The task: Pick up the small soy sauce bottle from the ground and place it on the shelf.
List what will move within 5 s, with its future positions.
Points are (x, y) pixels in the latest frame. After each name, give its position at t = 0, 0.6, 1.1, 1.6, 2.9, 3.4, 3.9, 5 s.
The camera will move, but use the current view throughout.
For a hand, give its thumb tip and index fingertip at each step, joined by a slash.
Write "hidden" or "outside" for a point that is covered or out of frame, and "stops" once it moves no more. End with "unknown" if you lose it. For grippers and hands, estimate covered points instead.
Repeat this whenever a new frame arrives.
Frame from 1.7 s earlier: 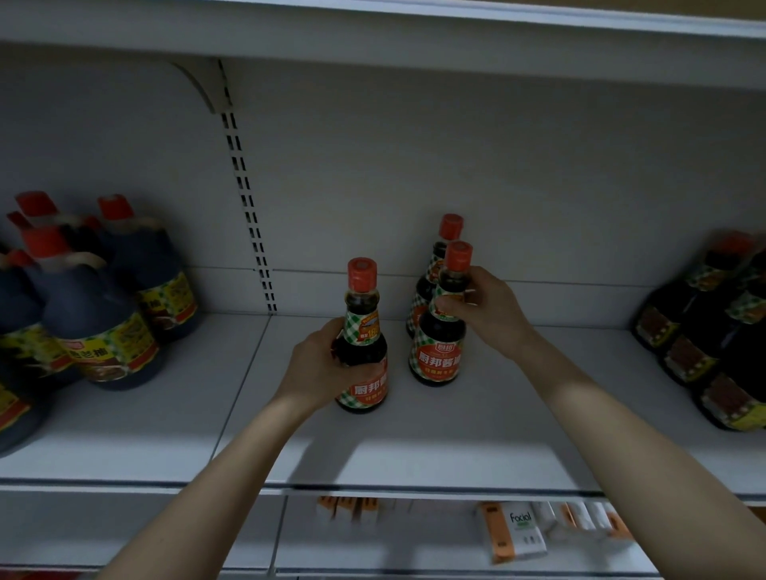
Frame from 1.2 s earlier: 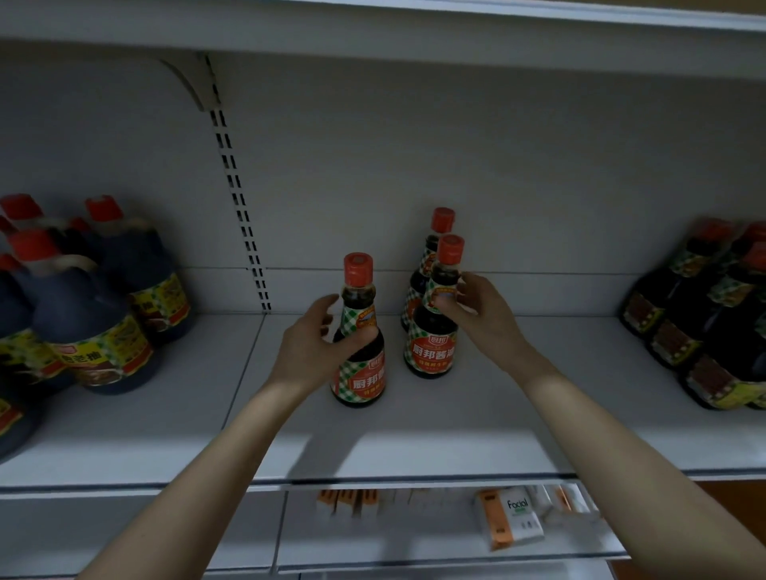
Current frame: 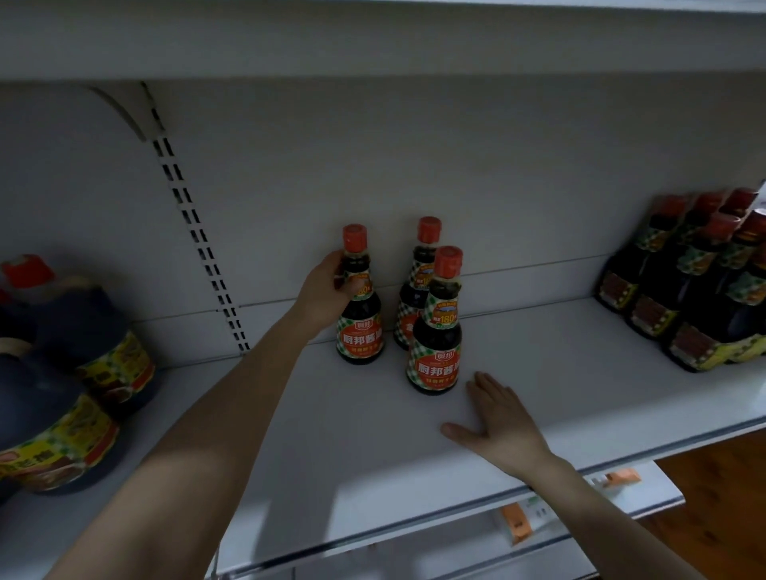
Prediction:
left hand: (359, 278)/(353, 252) (361, 280)/(347, 259) (283, 494)/(233, 452) unknown
right hand: (449, 428)/(467, 374) (453, 429)/(466, 373) (416, 471)/(430, 412) outside outside outside outside unknown

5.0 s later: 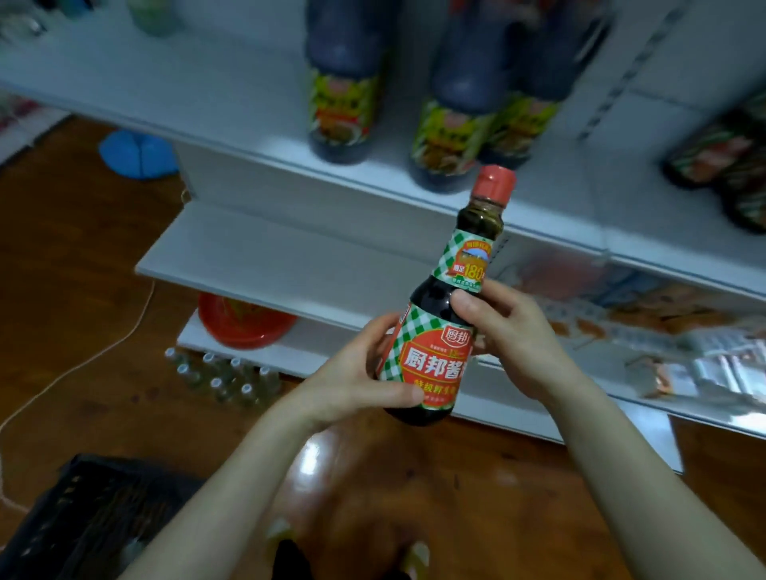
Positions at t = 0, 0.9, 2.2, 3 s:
small soy sauce bottle with red cap: (443, 313) outside (712, 171) (708, 164)
left hand: (424, 403)/(420, 325) outside (706, 284)/(667, 221) (705, 286)/(669, 219)
right hand: (450, 302)/(436, 292) outside (713, 206)/(726, 192) (708, 205)/(726, 189)

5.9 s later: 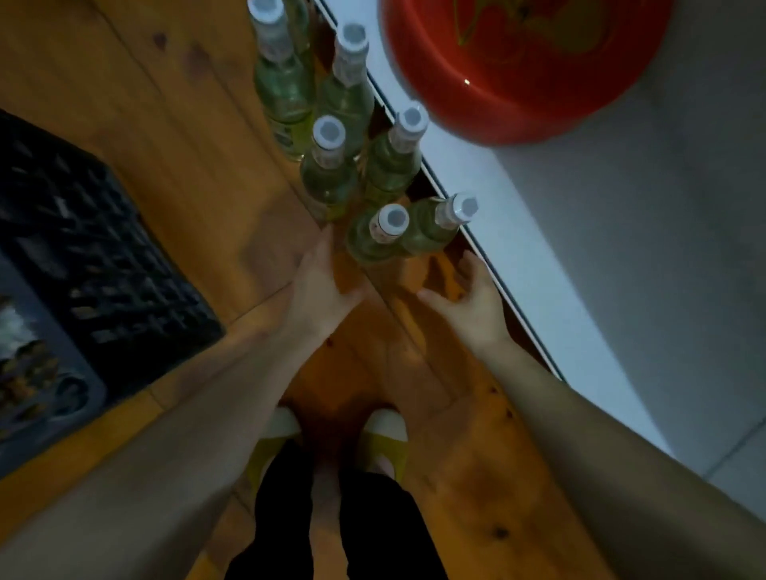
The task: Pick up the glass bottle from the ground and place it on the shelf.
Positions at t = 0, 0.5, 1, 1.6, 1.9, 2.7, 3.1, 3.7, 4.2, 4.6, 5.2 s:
clear glass bottle with yellow label: (375, 234) (360, 236) (152, 320) hidden hidden hidden hidden hidden hidden hidden hidden
clear glass bottle with yellow label: (431, 224) (433, 226) (574, 267) hidden hidden hidden hidden hidden hidden hidden hidden
left hand: (378, 286)/(340, 223) (386, 267)/(358, 210) (278, 428)/(120, 229) unknown
right hand: (416, 292)/(463, 250) (401, 254)/(434, 228) (436, 380)/(510, 271) unknown

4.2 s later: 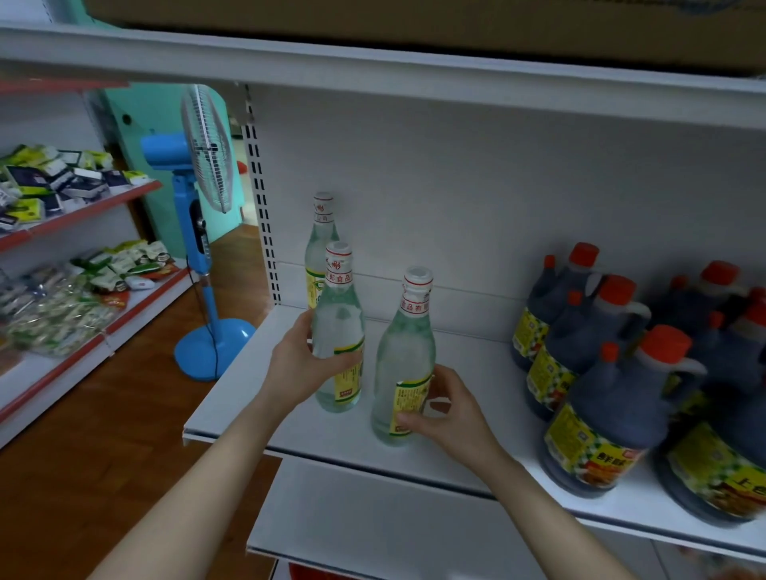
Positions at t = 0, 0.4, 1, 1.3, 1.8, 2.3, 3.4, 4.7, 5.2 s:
clear glass bottle with yellow label: (337, 335) (339, 336) (340, 334) (341, 332) (353, 313) (365, 293) (366, 274) stops
clear glass bottle with yellow label: (405, 362) (407, 364) (440, 331) (434, 323) (433, 321) (437, 323) (435, 327) (412, 283) (409, 281)
left hand: (359, 352)/(330, 311) (358, 354)/(327, 312) (347, 372)/(328, 329) (349, 371)/(329, 328) (353, 359)/(331, 320) (372, 343)/(346, 316) (374, 321)/(353, 313) (358, 383)/(341, 357) (359, 383)/(340, 358)
right hand: (393, 423)/(415, 369) (387, 425)/(412, 374) (416, 385)/(443, 352) (412, 377)/(437, 344) (411, 373)/(434, 340) (412, 373)/(433, 340) (412, 375)/(433, 341) (394, 327)/(416, 307) (391, 325)/(412, 313)

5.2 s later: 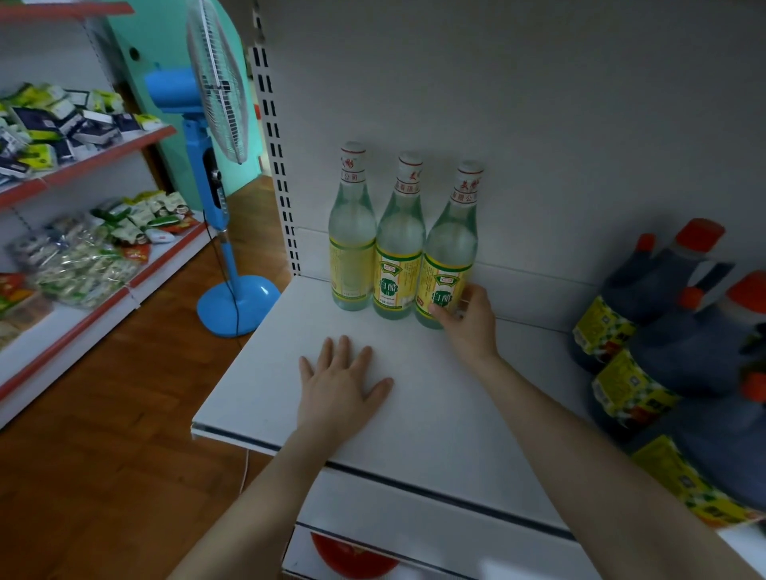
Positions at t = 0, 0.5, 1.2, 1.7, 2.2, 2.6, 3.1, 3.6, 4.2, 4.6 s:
clear glass bottle with yellow label: (448, 252) (448, 235) stops
clear glass bottle with yellow label: hidden outside outside outside outside outside outside outside (301, 396) (320, 327)
clear glass bottle with yellow label: hidden outside outside outside outside outside outside outside (475, 373) (432, 341)
left hand: (391, 379)/(367, 343) (386, 376)/(358, 348) outside outside outside outside outside outside (345, 408)/(275, 335) (345, 347)/(331, 281)
right hand: (428, 308)/(453, 294) (432, 331)/(453, 310) outside outside outside outside outside outside (449, 390)/(470, 333) (410, 348)/(431, 304)

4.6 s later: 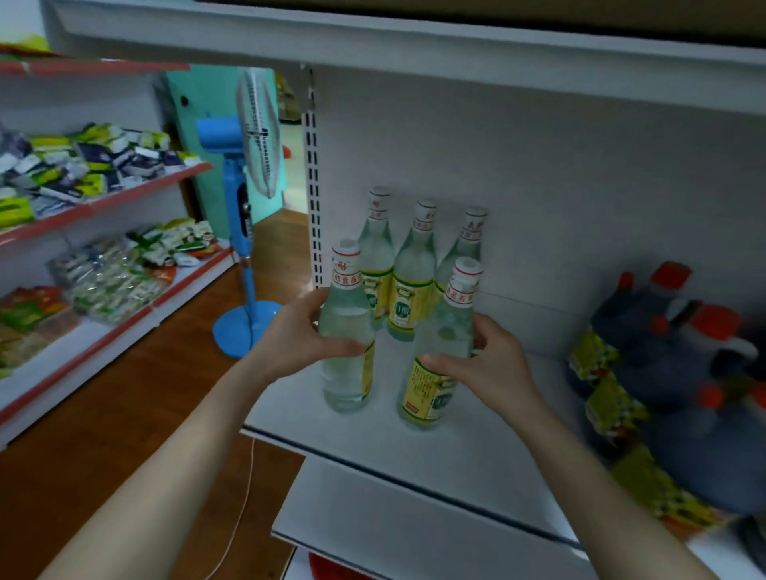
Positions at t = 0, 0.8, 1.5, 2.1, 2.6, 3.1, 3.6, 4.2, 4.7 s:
clear glass bottle with yellow label: (347, 335) (355, 324) (351, 297) (354, 288) stops
clear glass bottle with yellow label: (440, 349) (440, 347) (440, 349) (439, 348) (439, 349) (419, 323) (410, 312) (407, 301) (403, 299)
left hand: (368, 351)/(357, 298) (381, 295)/(370, 264) (361, 257)/(358, 230) (362, 252)/(358, 228) (363, 254)/(353, 227) (331, 378)/(321, 356) stops
right hand: (421, 357)/(441, 320) (425, 379)/(454, 344) (427, 380)/(452, 343) (427, 382)/(453, 343) (427, 381)/(452, 343) (405, 346)/(438, 315) (388, 364)/(413, 336) (387, 355)/(412, 328) (387, 364)/(410, 333)

